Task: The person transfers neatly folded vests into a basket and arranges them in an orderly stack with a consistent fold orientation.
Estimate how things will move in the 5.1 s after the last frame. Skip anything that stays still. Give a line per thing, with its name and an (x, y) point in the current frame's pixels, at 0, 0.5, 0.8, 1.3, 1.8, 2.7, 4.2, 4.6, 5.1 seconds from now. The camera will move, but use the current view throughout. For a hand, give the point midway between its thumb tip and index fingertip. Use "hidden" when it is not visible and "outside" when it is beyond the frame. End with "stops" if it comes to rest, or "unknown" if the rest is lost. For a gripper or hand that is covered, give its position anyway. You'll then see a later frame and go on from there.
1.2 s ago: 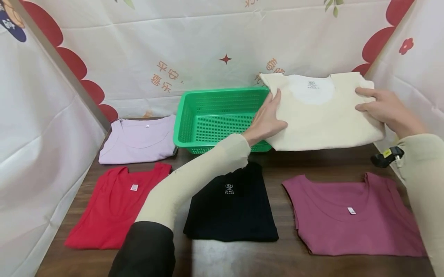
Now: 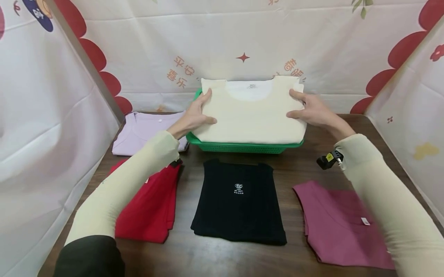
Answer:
cream folded vest: hidden (247, 115) (246, 116) (246, 116) (245, 117) (245, 119) (242, 123) stops

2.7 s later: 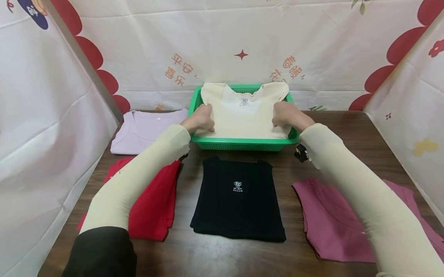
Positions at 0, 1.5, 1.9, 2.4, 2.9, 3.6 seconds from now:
left hand: (219, 118) (219, 129) (220, 121) (223, 127) (221, 131) (236, 119)
right hand: (283, 119) (278, 127) (280, 118) (263, 125) (266, 130) (277, 122)

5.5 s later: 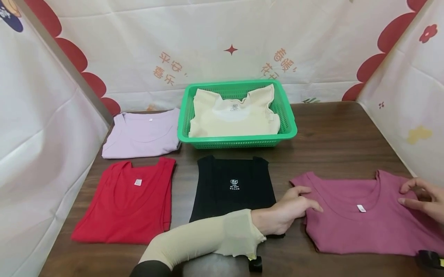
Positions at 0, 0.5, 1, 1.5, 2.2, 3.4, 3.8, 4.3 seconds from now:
mauve pink folded vest: (362, 217) (364, 214) (350, 194) (343, 179) (347, 183) (366, 162) (338, 146) (286, 129)
left hand: (327, 200) (328, 198) (315, 176) (307, 159) (313, 163) (323, 142) (293, 130) (246, 118)
right hand: (406, 196) (396, 190) (386, 171) (375, 157) (383, 164) (415, 141) (385, 126) (329, 110)

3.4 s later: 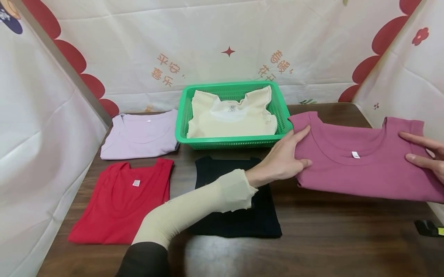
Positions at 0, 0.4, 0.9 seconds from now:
mauve pink folded vest: (361, 162) (333, 146) (283, 130)
left hand: (318, 142) (289, 130) (243, 119)
right hand: (409, 141) (379, 127) (324, 111)

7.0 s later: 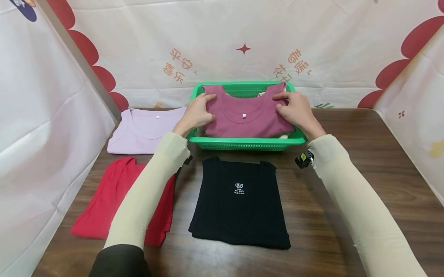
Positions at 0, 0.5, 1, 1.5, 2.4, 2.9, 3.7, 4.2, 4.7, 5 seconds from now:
right hand: (283, 101) (282, 102) (280, 104) (278, 106) (279, 105) (279, 105) (279, 105) (279, 107) (279, 112) (280, 117)

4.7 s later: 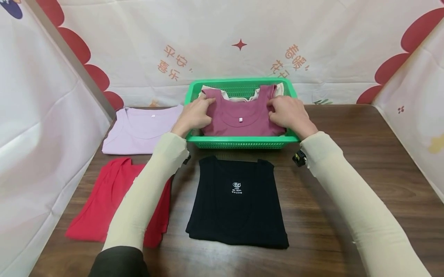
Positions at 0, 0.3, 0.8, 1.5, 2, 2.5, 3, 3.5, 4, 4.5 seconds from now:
left hand: (219, 108) (219, 110) (223, 108) (222, 106) (223, 106) (223, 109) (222, 111) (223, 114) (224, 103) (211, 94)
right hand: (276, 109) (278, 114) (281, 116) (280, 111) (280, 120) (279, 120) (278, 121) (277, 122) (272, 103) (287, 91)

